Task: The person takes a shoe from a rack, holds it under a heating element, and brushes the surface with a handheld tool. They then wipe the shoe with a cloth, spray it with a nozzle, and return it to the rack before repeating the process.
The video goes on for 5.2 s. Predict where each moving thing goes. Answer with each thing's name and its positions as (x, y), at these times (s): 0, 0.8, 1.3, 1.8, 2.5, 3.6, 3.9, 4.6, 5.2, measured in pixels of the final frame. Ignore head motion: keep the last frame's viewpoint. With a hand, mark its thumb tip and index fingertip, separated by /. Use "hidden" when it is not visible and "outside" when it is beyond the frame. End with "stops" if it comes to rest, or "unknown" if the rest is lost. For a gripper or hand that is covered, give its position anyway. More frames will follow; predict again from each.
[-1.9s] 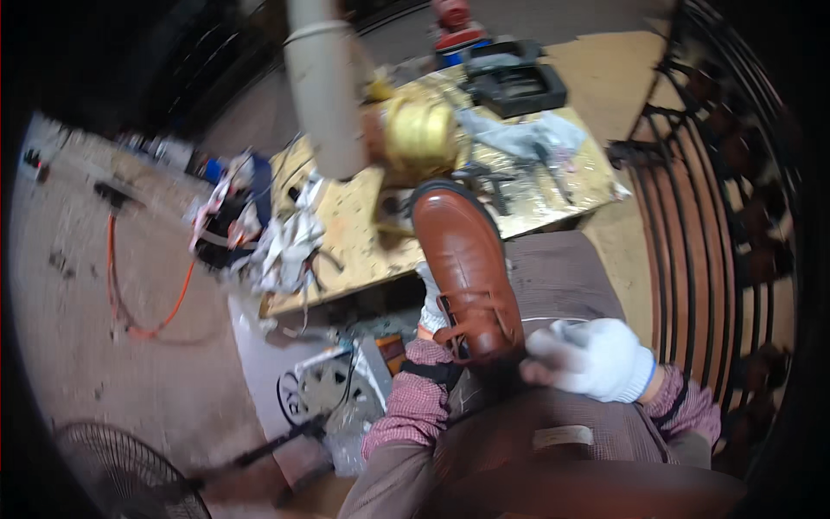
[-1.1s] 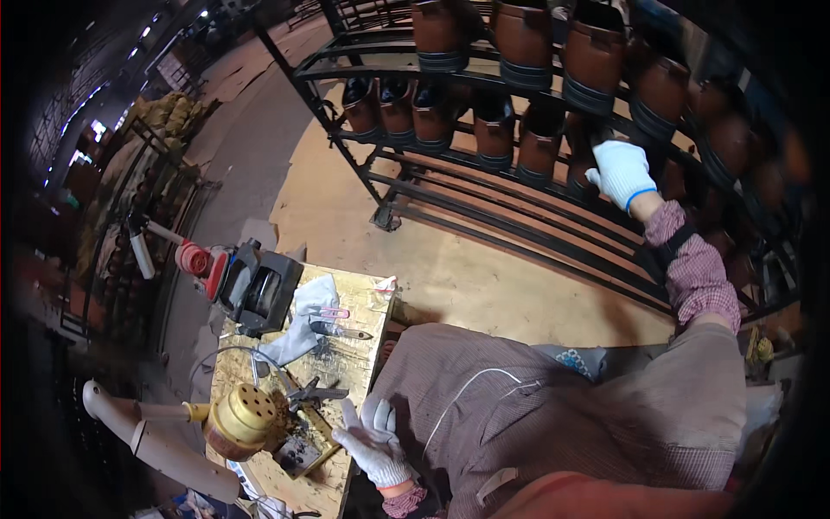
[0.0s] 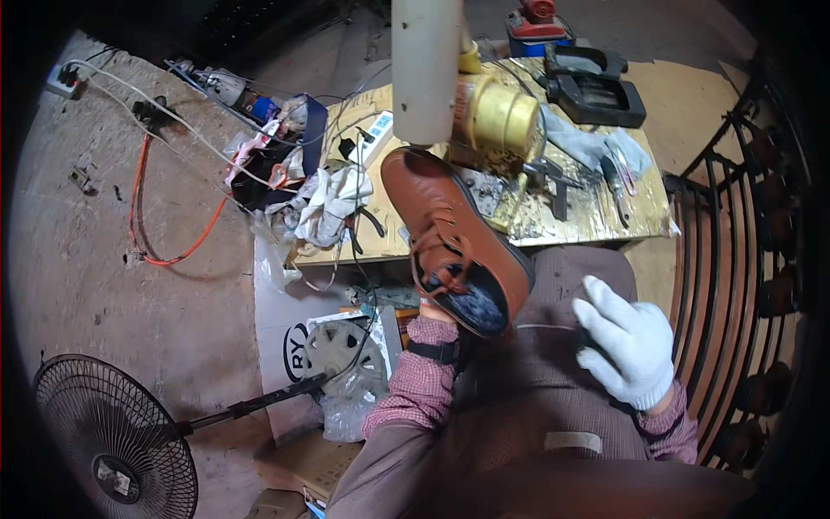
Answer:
brown leather shoe: (454, 240) (454, 232) (402, 189) (389, 179) (391, 178) (738, 354) hidden hidden hidden
brown leather shoe: (789, 297) (789, 297) (789, 297) (789, 297) (789, 297) (789, 297) (789, 297) (511, 263) (434, 212)
left hand: (412, 268)/(432, 242) (381, 240)/(421, 211) (354, 186)/(355, 179) (343, 166)/(327, 180) (333, 172)/(329, 174) (564, 233)/(575, 230) (548, 239)/(555, 234) (463, 273)/(505, 253) (396, 224)/(424, 207)
right hand: (581, 361)/(580, 310) (599, 342)/(602, 304) (614, 326)/(615, 288) (550, 271)/(534, 228) (603, 335)/(601, 318) (758, 361)/(763, 375) (778, 298)/(787, 296) (573, 402)/(570, 362) (607, 349)/(612, 312)

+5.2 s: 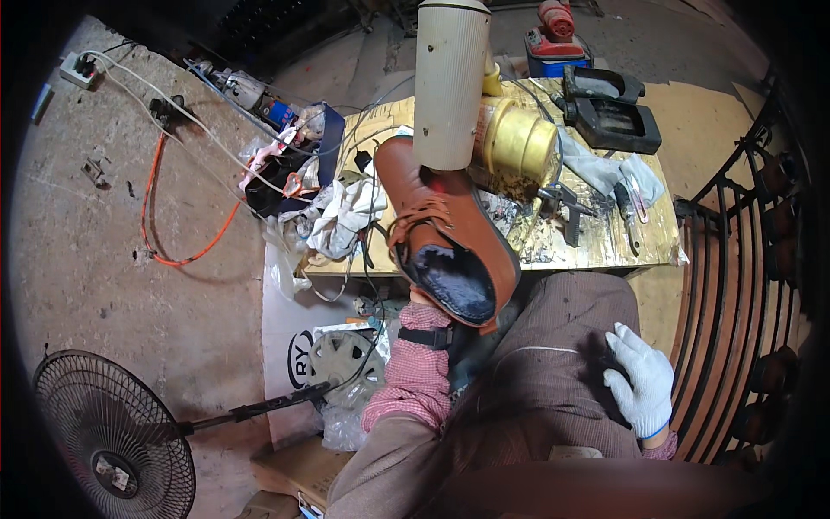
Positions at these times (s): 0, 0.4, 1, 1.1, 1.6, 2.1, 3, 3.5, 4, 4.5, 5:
brown leather shoe: (445, 234) (458, 262) (395, 179) (399, 167) (421, 218) (410, 238) (556, 306) (796, 313) hidden hidden hidden
brown leather shoe: (789, 260) (789, 260) (789, 260) (789, 260) (789, 260) (789, 260) (789, 260) (789, 260) (785, 262) (535, 285) (446, 233)
left hand: (407, 241)/(436, 225) (401, 255)/(444, 233) (366, 170)/(339, 188) (368, 154)/(337, 178) (402, 232)/(376, 230) (354, 249)/(376, 220) (480, 296)/(510, 269) (579, 277)/(580, 261) (563, 280)/(565, 264) (490, 293)/(524, 275) (416, 246)/(456, 226)
right hand: (606, 374)/(614, 338) (602, 364)/(605, 326) (616, 343)/(619, 308) (607, 334)/(607, 298) (493, 293)/(474, 268) (602, 364)/(605, 346) (568, 417)/(565, 378) (776, 314)/(782, 318) (763, 252)/(768, 259) (579, 421)/(578, 383) (613, 372)/(624, 334)

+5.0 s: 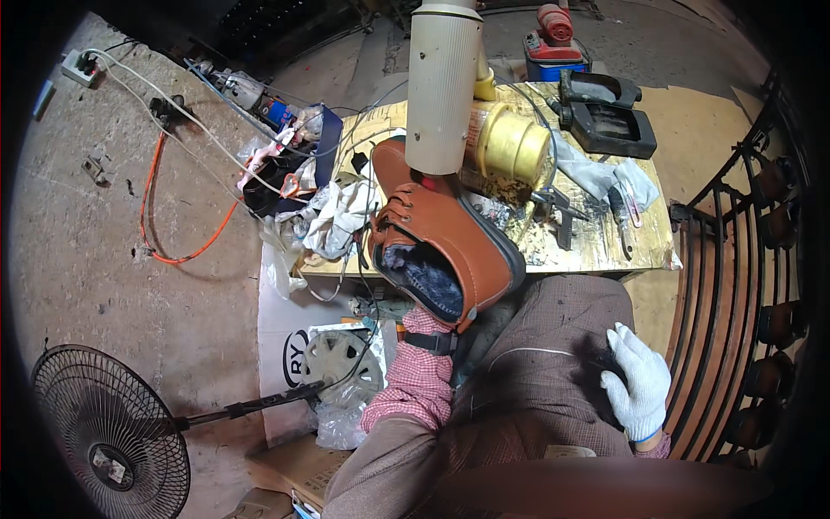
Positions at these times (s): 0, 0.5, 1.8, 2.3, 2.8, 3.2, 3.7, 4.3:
brown leather shoe: (441, 234) (458, 246) (402, 238) (457, 299) (474, 287) (700, 303) (791, 259) (791, 259)
brown leather shoe: (785, 219) (785, 219) (785, 219) (785, 219) (785, 219) (785, 219) (785, 219) (742, 239)
left hand: (411, 245)/(451, 227) (394, 244)/(431, 222) (344, 251)/(369, 222) (423, 280)/(456, 270) (405, 292)/(465, 273) (584, 289)/(590, 263) (558, 279)/(558, 276) (560, 283)/(575, 276)
right hand: (604, 372)/(616, 334) (593, 364)/(599, 326) (596, 371)/(600, 337) (595, 369)/(599, 336) (562, 390)/(554, 349) (652, 393)/(678, 364) (780, 247)/(792, 239) (741, 243)/(747, 247)

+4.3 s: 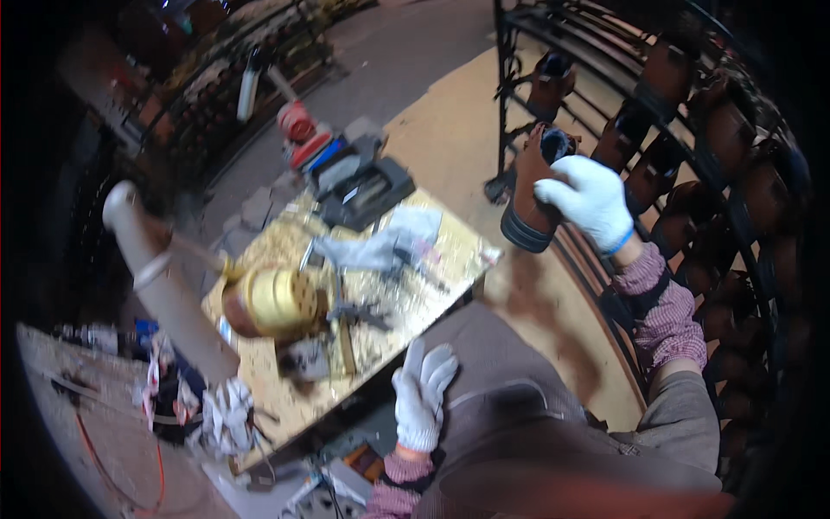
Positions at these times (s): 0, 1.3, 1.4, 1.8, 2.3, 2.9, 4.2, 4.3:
brown leather shoe: (538, 188) (323, 393) (309, 390) (257, 382) (246, 386) (251, 396) (323, 385) (325, 388)
left hand: (392, 372)/(418, 343) (277, 415)/(297, 378) (266, 407)/(282, 372) (226, 397)/(226, 395) (213, 394)/(211, 405) (215, 430)/(225, 409) (266, 424)/(288, 386) (270, 427)/(291, 387)
right hand: (542, 190)/(555, 183) (478, 401)/(460, 370) (482, 400)/(461, 370) (492, 382)/(472, 354) (403, 394)/(367, 378) (482, 408)/(478, 401) (396, 372)/(377, 349) (401, 374)/(382, 349)

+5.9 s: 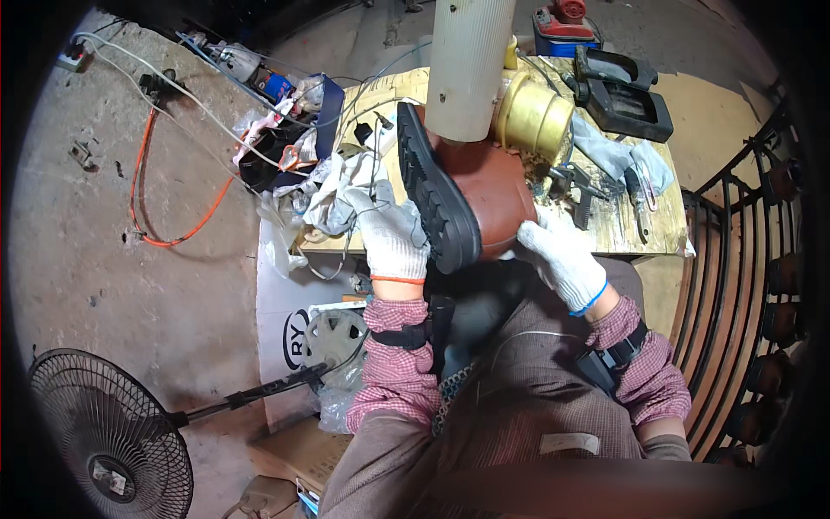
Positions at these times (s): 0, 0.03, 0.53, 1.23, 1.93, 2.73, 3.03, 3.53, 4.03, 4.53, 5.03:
brown leather shoe: (464, 192) (461, 190) (523, 310) (796, 220) hidden hidden hidden hidden hidden hidden hidden
brown leather shoe: hidden hidden (784, 181) (784, 181) (737, 212) (464, 215) (428, 231) (468, 204) (413, 151) (414, 186) (412, 200)
left hand: (342, 195)/(401, 167) (344, 190)/(403, 162) (466, 295)/(498, 261) (565, 253)/(576, 258) (581, 255)/(590, 245) (426, 236)/(455, 215) (391, 237)/(419, 204) (400, 201)/(434, 181) (371, 139)/(342, 152) (387, 197)/(373, 192) (341, 221)/(375, 187)
right hand: (523, 225)/(502, 209) (521, 221)/(500, 206) (544, 388)/(540, 340) (785, 218)/(793, 214) (747, 253)/(761, 238) (634, 356)/(649, 325) (628, 341)/(643, 308) (621, 345)/(633, 314) (616, 329)/(625, 297) (498, 252)/(483, 218) (600, 352)/(602, 336)

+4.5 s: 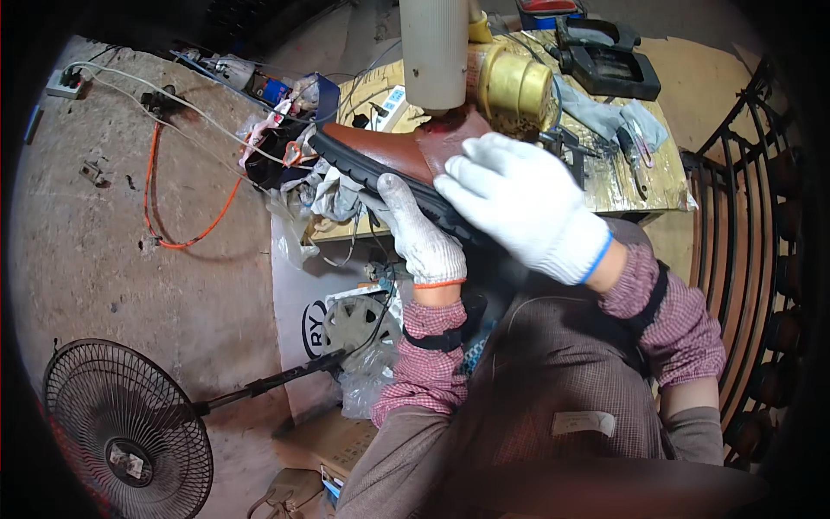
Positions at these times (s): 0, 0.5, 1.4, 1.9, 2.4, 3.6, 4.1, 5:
brown leather shoe: (405, 169) (405, 177) (457, 253) (464, 260) (498, 268) (499, 266) (517, 248) hidden
metal spray gun with hose: (568, 147) (568, 147) (568, 147) (568, 147) (570, 168) (571, 270) (571, 150) (571, 150)
left hand: (378, 181)/(368, 180) (340, 210)/(371, 176) (421, 240)/(459, 225) (424, 260)/(466, 240) (458, 257)/(503, 239) (468, 243)/(502, 228) (466, 230)/(504, 218) (554, 207)/(571, 214)
right hand: (487, 218)/(467, 187) (608, 315)/(609, 298) (612, 322)/(610, 295) (601, 220)/(618, 175) (560, 184)/(550, 181) (557, 288)/(568, 278) (615, 269)/(613, 230) (768, 150)/(765, 120)

